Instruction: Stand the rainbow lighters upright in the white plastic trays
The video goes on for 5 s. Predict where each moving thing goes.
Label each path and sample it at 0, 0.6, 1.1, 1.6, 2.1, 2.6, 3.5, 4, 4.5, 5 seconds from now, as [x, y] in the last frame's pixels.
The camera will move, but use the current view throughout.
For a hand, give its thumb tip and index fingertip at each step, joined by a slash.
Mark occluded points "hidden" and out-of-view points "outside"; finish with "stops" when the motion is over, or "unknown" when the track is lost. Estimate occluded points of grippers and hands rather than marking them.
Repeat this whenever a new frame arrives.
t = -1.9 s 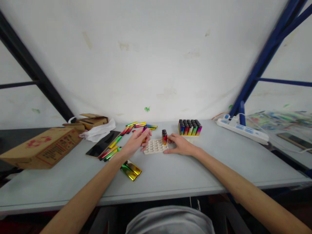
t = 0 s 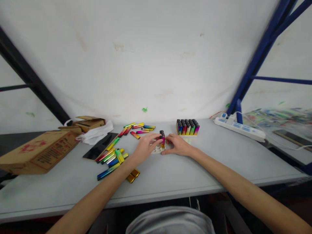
blue rainbow lighter: [104, 174] [104, 174] [104, 174] [104, 174] [104, 174] [105, 174] [148, 134] [147, 139] [157, 141] [162, 144]
left hand: [163, 141]/[164, 138] [142, 125]/[141, 125] unknown

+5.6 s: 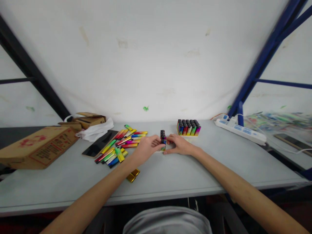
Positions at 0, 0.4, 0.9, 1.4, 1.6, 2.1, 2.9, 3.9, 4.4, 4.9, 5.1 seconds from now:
red-gold lighter: hidden hidden hidden [133, 131] [142, 132] [146, 137] [148, 135] [155, 137] stops
silver-gold lighter: hidden hidden hidden hidden hidden [131, 132] [131, 132] [131, 132] [134, 134] [136, 136] [137, 137]
left hand: [166, 146]/[164, 146] [145, 138]/[144, 139] [127, 141]/[124, 143] [142, 132]/[140, 129] [146, 130]/[145, 133] [150, 130]/[148, 141] [152, 132]/[152, 135] [158, 137]/[157, 137] [142, 133]/[145, 131] [136, 139]/[134, 141] [135, 137]/[134, 137]

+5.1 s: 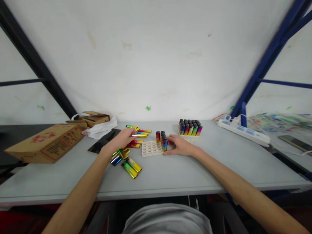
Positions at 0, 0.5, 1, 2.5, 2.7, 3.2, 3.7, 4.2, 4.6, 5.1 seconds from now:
silver-gold lighter: [139, 136] [143, 135] [146, 136] [158, 138] stops
left hand: [138, 136]/[136, 136] [145, 125]/[145, 127] [148, 131]/[147, 139] [160, 140]/[162, 137] [161, 140]/[158, 133] [137, 134]/[140, 131] [139, 129]/[139, 130] [143, 122]/[142, 126] [143, 123]/[142, 134] [143, 126]/[142, 135]

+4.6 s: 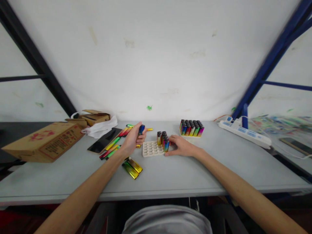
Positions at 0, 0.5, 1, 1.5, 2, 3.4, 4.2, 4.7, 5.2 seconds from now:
blue rainbow lighter: [141, 131] [142, 132] [154, 139] [160, 141] stops
red-gold lighter: hidden hidden hidden hidden hidden [130, 137] [143, 125] [144, 130] [143, 133]
left hand: [144, 123]/[143, 134] [145, 126]/[143, 135] [158, 135]/[158, 136] [160, 141]/[163, 138] [143, 129]/[144, 130] [140, 128]/[139, 129] [147, 129]/[147, 123] [153, 128]/[146, 134] [149, 131]/[144, 138]

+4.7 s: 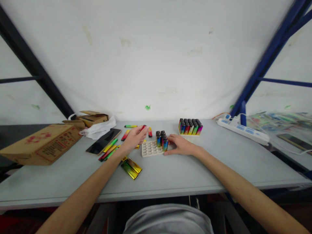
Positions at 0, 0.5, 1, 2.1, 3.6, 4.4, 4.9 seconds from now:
red-gold lighter: [143, 130] [141, 133] [142, 134] [157, 142] stops
green-gold lighter: [111, 145] [111, 145] [111, 145] [111, 145] hidden [143, 140] [143, 135]
left hand: [151, 128]/[145, 134] [147, 131]/[142, 138] [147, 132]/[142, 139] [158, 141]/[159, 136] [121, 140]/[123, 138] [151, 129]/[149, 134] [146, 126]/[143, 140]

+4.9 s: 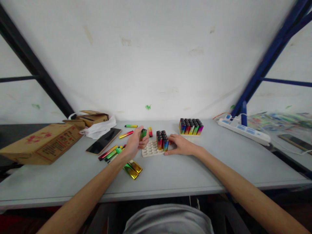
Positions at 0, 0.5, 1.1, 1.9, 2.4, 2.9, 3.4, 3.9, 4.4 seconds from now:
green-gold lighter: [143, 135] [144, 134] [159, 145] [169, 155] [175, 169] [159, 144] [160, 145] [162, 145] [164, 147]
left hand: [146, 125]/[143, 140] [147, 125]/[146, 139] [160, 143]/[161, 140] [162, 147]/[163, 146] [174, 174]/[180, 170] [160, 145]/[159, 140] [160, 147]/[160, 144] [161, 148]/[159, 148] [140, 133]/[139, 134]

